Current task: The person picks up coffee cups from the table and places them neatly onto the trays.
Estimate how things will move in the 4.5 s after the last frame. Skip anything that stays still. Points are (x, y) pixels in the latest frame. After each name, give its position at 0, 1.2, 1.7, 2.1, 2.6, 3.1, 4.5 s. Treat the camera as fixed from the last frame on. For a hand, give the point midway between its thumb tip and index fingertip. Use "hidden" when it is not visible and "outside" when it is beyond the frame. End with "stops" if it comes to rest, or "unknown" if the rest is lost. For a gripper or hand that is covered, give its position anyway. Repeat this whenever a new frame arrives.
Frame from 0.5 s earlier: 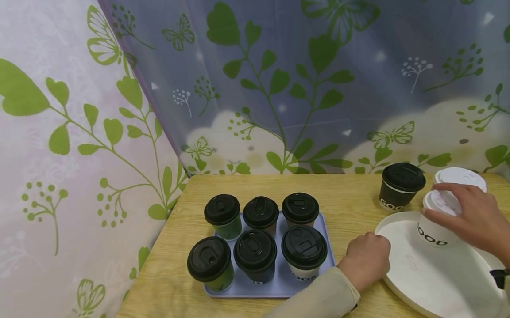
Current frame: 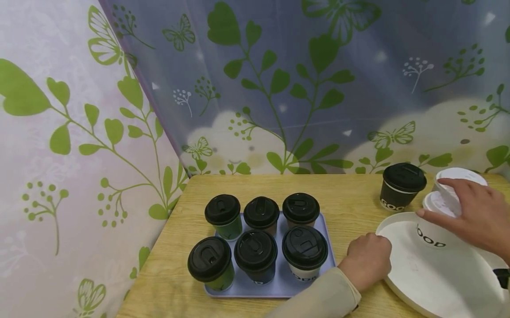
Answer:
black paper coffee cup with black lid and white lettering: (401, 186) (401, 186) (400, 188) (396, 182) (390, 174) (406, 184) (409, 218)
right hand: (420, 192) (379, 164) (379, 170) unknown

